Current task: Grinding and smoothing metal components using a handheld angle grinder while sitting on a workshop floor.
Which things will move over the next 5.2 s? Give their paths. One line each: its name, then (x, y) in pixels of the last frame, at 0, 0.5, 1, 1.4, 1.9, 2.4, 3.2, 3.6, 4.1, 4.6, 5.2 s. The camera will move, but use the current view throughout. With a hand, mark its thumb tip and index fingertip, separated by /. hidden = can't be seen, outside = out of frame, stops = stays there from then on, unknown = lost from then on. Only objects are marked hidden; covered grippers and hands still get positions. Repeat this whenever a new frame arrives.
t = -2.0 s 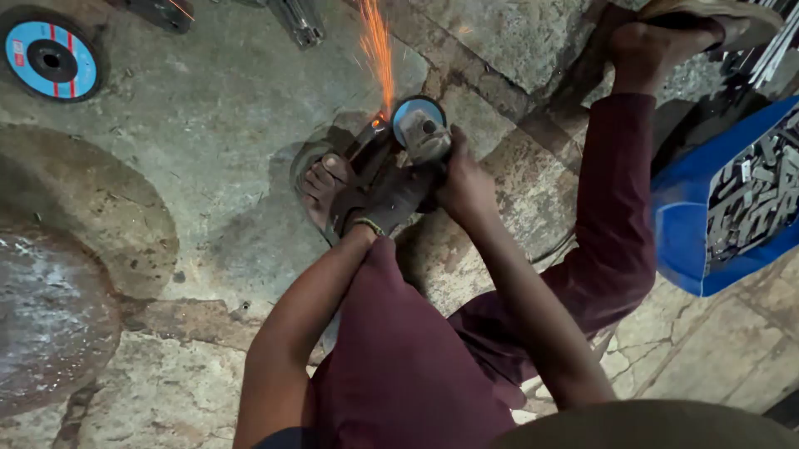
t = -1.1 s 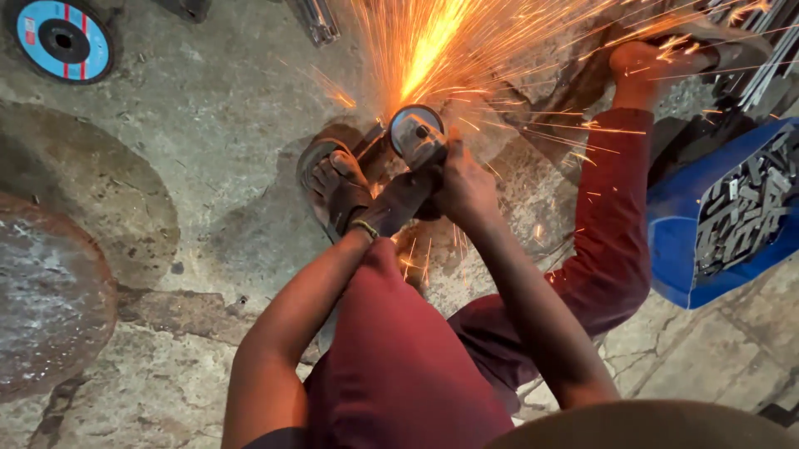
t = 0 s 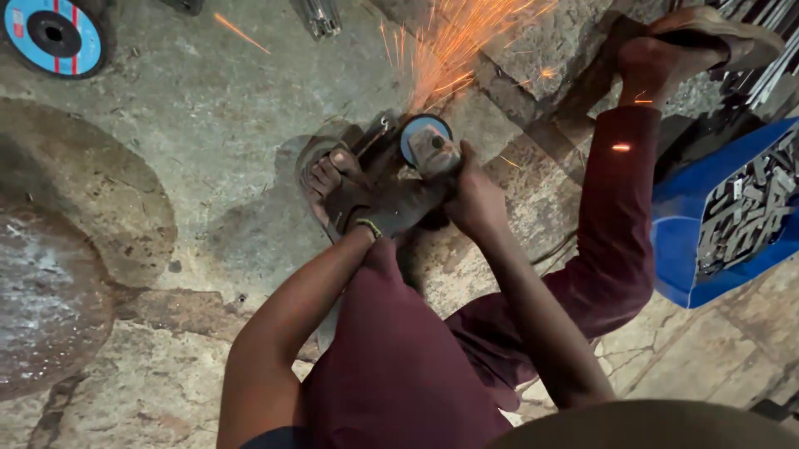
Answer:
angle grinder with blue disc: (436, 162) (437, 167) (439, 162) (438, 157) (441, 161) (441, 149) (425, 139) (425, 145) (433, 144) (427, 146) (497, 180)
left hand: (443, 190)/(431, 205) (452, 191)/(447, 215) (452, 183)/(446, 207) (449, 178)/(447, 199) (451, 189)/(437, 207) (449, 176)/(449, 194) (430, 165)/(438, 179) (430, 171)/(439, 172) (436, 172)/(441, 176) (431, 174)/(435, 177) (384, 211)/(387, 212)
right hand: (451, 196)/(470, 139) (444, 196)/(470, 145) (448, 186)/(472, 139) (444, 180)/(473, 134) (449, 187)/(475, 142) (449, 178)/(474, 129) (429, 177)/(457, 114) (420, 180)/(454, 119) (442, 178)/(469, 126) (436, 176)/(461, 125) (497, 185)/(519, 167)

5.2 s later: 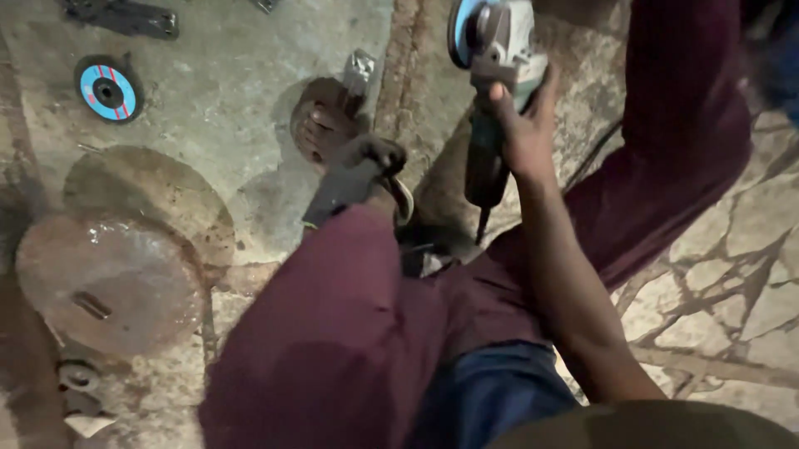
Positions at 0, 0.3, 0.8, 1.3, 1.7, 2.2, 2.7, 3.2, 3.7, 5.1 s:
angle grinder with blue disc: (499, 81) (504, 64) (489, 59) (476, 55) (467, 66) (428, 88) stops
metal channel bracket: (357, 85) (357, 85) (357, 85) (354, 60) (323, 52) (347, 74) (350, 83) (348, 87) (344, 84) (347, 91)
left hand: (380, 162)/(383, 162) (377, 163)/(381, 159) (310, 104)/(306, 95) (349, 104)/(318, 71) (334, 91)/(332, 84) (363, 104)/(351, 84) (361, 117)/(342, 91) (360, 120)/(346, 97) (347, 118)/(342, 98) (339, 116)/(335, 98)
right hand: (496, 90)/(532, 50) (501, 70)/(546, 24) (481, 73)/(517, 27) (470, 63)/(500, 28) (460, 88)/(490, 40) (419, 118)/(445, 59) (418, 110)/(441, 62) (415, 120)/(438, 67) stops

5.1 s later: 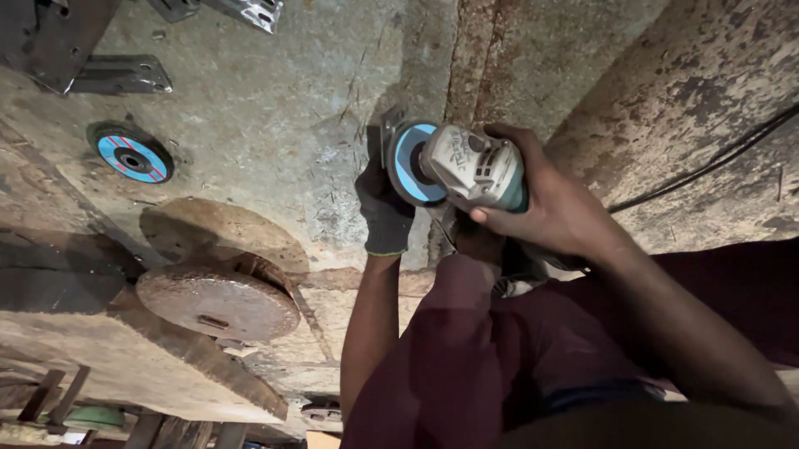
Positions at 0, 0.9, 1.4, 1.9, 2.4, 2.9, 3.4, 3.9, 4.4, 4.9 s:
angle grinder with blue disc: (479, 171) (475, 175) (497, 137) (447, 138) (450, 115) (450, 96) (435, 104) (434, 97) (442, 76) (433, 105)
metal channel bracket: (391, 140) (386, 143) (376, 122) (384, 136) (381, 154) (376, 146) (377, 143) (379, 143) (376, 140) (382, 140)
left hand: (386, 160)/(380, 132) (371, 155)/(384, 131) (393, 157)/(402, 165) (402, 155)/(409, 169) (397, 172)/(388, 124) (396, 168)/(386, 186) (396, 164)/(385, 186) (393, 164)/(386, 182) (398, 164)/(383, 189) (397, 156)/(386, 181)
right hand: (472, 221)/(498, 125) (476, 224)/(486, 135) (483, 188)/(540, 84) (449, 188)/(478, 87) (471, 160)/(463, 63) (469, 145)/(464, 26) (460, 150)/(430, 42) (461, 138)/(428, 38) (468, 122)/(440, 24) (462, 145)/(424, 49)

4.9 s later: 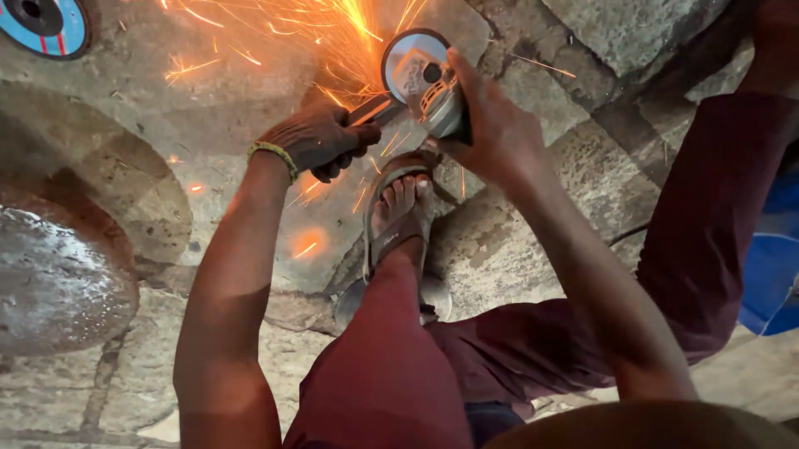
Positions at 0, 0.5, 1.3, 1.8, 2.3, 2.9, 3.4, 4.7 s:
angle grinder with blue disc: (437, 100) (437, 91) (429, 90) (442, 81) (486, 138) (500, 145) (512, 143) (480, 148)
metal channel bracket: (372, 114) (372, 109) (371, 109) (372, 105) (362, 98) (297, 113) (350, 98) (383, 113)
left hand: (381, 133)/(354, 154) (377, 133)/(355, 153) (377, 129)/(358, 149) (371, 127)/(348, 150) (368, 119)/(347, 141) (312, 120)/(321, 117) (334, 113)/(328, 66) (426, 193)/(429, 196)
right hand: (438, 147)/(460, 49) (432, 141)/(463, 38) (435, 136)/(436, 38) (433, 133)/(472, 29) (462, 174)/(524, 105) (484, 172)/(525, 118) (492, 164)/(534, 118) (455, 172)/(517, 125)

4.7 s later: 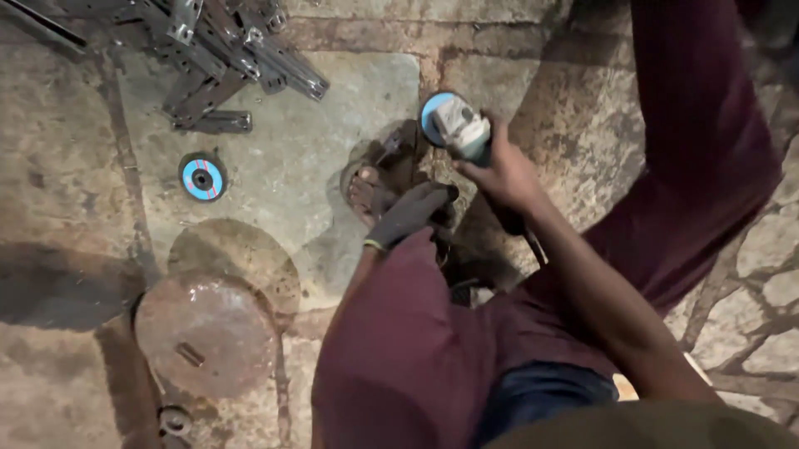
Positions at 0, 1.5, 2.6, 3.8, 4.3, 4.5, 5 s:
angle grinder with blue disc: (468, 140) (436, 145) (444, 144) (435, 140) stops
left hand: (446, 193)/(455, 197) (456, 162)/(479, 162) (469, 165)/(478, 160) (454, 155)/(471, 155) (450, 159)/(468, 158) (468, 168)/(473, 164) (454, 165)/(464, 159)
right hand: (457, 166)/(489, 109) (461, 171)/(447, 113) (457, 182)/(452, 114) (450, 174)/(442, 108) (450, 169)/(442, 105) (451, 187)/(447, 111) (458, 169)/(447, 110)

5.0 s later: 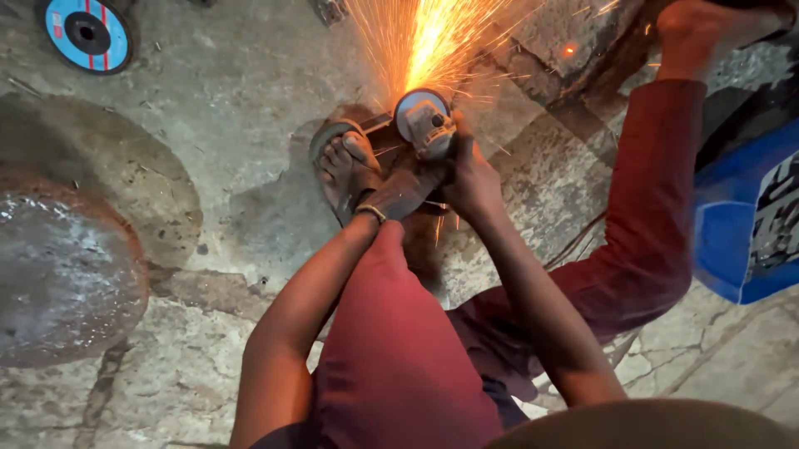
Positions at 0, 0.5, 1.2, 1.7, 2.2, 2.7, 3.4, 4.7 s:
angle grinder with blue disc: (432, 137) (439, 138) (436, 134) (432, 133) (435, 138) (433, 124) (451, 143) (438, 139)
right hand: (441, 174)/(463, 114) (439, 177)/(471, 115) (434, 177)/(464, 128) (436, 172)/(464, 112) (439, 175)/(466, 114) (446, 166)/(462, 106) (451, 178)/(486, 126) (438, 179)/(471, 122)

